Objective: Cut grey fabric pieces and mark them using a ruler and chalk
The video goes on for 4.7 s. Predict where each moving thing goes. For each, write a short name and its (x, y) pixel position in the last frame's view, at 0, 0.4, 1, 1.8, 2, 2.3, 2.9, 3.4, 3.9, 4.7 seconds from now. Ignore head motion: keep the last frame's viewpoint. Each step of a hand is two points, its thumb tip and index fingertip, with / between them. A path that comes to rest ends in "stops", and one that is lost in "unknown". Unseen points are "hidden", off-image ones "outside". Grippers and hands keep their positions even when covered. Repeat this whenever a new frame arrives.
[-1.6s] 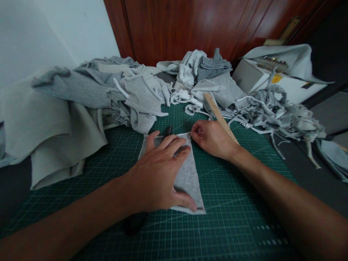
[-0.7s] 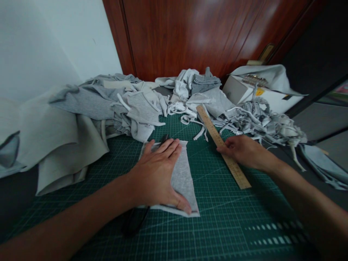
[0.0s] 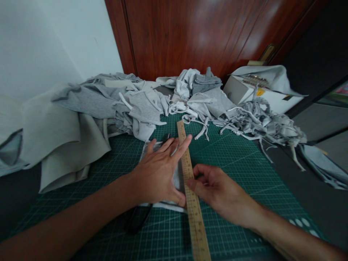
wooden ruler: (190, 181) (180, 184) (182, 179) (181, 185) (180, 184) (181, 186) (183, 186) (182, 189) (184, 187) (185, 187)
left hand: (189, 205)/(188, 139) (186, 198)/(188, 149) (180, 188)/(180, 135) (188, 201)/(189, 147) (186, 200)/(188, 144) (186, 201)/(189, 145) (185, 202)/(191, 147) (186, 204)/(191, 160) (179, 200)/(192, 168) (187, 208)/(190, 167)
right hand: (184, 181)/(189, 188) (192, 197)/(185, 195) (178, 186)/(189, 193) (190, 200)/(182, 177) (188, 222)/(184, 176) (194, 227)/(188, 174) (194, 219)/(187, 184) (195, 222)/(186, 181) (193, 222)/(186, 178) (193, 222)/(186, 177)

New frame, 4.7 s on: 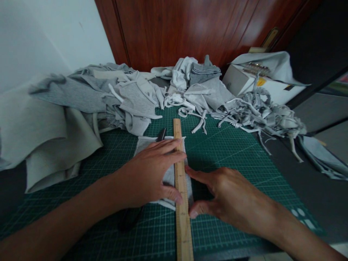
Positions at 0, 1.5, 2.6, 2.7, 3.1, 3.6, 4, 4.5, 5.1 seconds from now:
pink tailor's chalk: hidden hidden hidden hidden hidden hidden hidden (191, 128) (187, 147)
left hand: (182, 204)/(186, 162) (187, 206)/(187, 156) (185, 208)/(186, 160) (184, 208)/(186, 160) (186, 208)/(186, 161) (186, 208)/(187, 161) (188, 208)/(187, 156) (189, 207)/(185, 152) (187, 209)/(186, 152)
right hand: (189, 217)/(182, 172) (197, 217)/(183, 175) (197, 130)/(187, 128) (196, 128)/(187, 127) (183, 137)/(182, 139) (184, 134)/(186, 136) (196, 125)/(190, 123) (187, 128)/(187, 127) (184, 152)/(185, 148)

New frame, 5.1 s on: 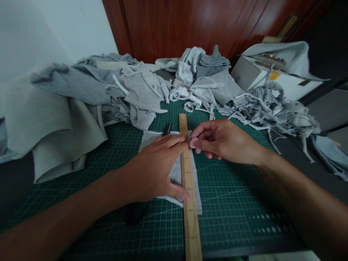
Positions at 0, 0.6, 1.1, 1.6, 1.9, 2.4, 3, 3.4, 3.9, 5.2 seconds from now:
pink tailor's chalk: (194, 143) (203, 201) (201, 206) (202, 210) (201, 208) (199, 191) (196, 181) (194, 161) (192, 144) (190, 131)
left hand: (193, 205)/(193, 148) (195, 207)/(190, 151) (194, 205)/(190, 150) (200, 210)/(191, 151) (200, 210)/(191, 152) (199, 211)/(193, 156) (199, 211)/(192, 158) (200, 217)/(194, 159) (199, 211)/(195, 150) (201, 210)/(191, 145)
right hand: (191, 148)/(192, 144) (218, 212)/(202, 214) (215, 216)/(202, 214) (212, 221)/(205, 218) (209, 222)/(204, 215) (197, 202)/(201, 188) (199, 196)/(199, 182) (195, 171)/(195, 159) (193, 151)/(192, 142) (189, 137)/(190, 128)

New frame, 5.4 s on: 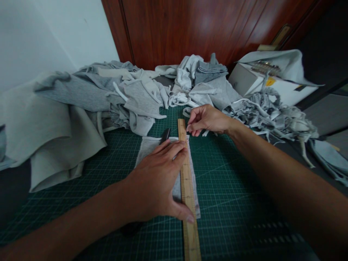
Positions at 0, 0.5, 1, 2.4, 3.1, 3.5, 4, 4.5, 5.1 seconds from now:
pink tailor's chalk: (189, 128) (189, 136) (190, 142) (190, 142) (193, 162) (197, 172) (193, 150) (192, 146) (188, 148)
left hand: (199, 221)/(190, 152) (199, 220)/(191, 151) (200, 221)/(193, 153) (200, 220)/(193, 154) (199, 218)/(193, 161) (198, 221)/(190, 164) (199, 220)/(192, 153) stops
right hand: (186, 134)/(190, 125) (187, 142)/(189, 133) (191, 149)/(192, 139) (186, 148)/(192, 142) (192, 165)/(196, 166) (198, 177)/(200, 176) (192, 155)/(195, 151) (192, 153)/(191, 147) (189, 150)/(187, 149)

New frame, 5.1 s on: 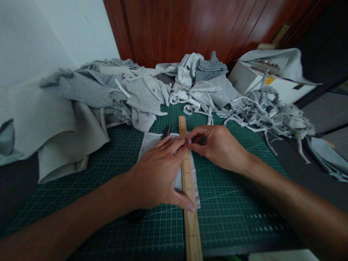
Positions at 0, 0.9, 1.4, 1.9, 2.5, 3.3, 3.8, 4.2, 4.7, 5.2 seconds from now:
pink tailor's chalk: (189, 143) (191, 153) (192, 146) (191, 153) (193, 145) (192, 162) (196, 175) (195, 163) (194, 173) (198, 194)
left hand: (199, 208)/(191, 147) (199, 209)/(193, 153) (199, 208)/(194, 151) (199, 209)/(193, 156) (200, 209)/(191, 150) (199, 209)/(191, 159) (199, 210)/(192, 156) (198, 210)/(193, 161) (199, 209)/(192, 160) (200, 210)/(193, 152)
right hand: (189, 145)/(187, 144) (192, 153)/(190, 156) (193, 147)/(191, 150) (192, 155)/(190, 159) (194, 146)/(190, 148) (195, 164)/(192, 168) (199, 176)/(195, 183) (197, 165)/(193, 168) (197, 174)/(193, 181) (201, 198)/(193, 208)

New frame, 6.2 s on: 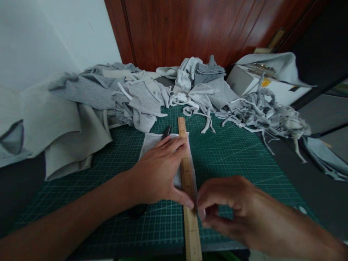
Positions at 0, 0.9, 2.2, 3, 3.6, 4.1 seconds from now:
wooden ruler: (187, 180) (187, 179) (227, 148) stops
small grey fabric rectangle: (177, 175) (177, 175) (173, 166) (164, 175) (166, 170) (180, 166)
black tailor's scissors: (138, 210) (138, 210) (143, 196) (159, 150) (159, 139) (127, 137)
left hand: (197, 206)/(191, 149) (191, 198)/(190, 148) (165, 151)/(171, 137) (162, 159)/(185, 146) (165, 142)/(178, 139) (174, 148)/(184, 148)
right hand: (203, 217)/(201, 219) (188, 196)/(187, 198) (182, 136)/(183, 137) (194, 182)/(195, 189) (192, 182)/(192, 188) (192, 186)/(190, 191)

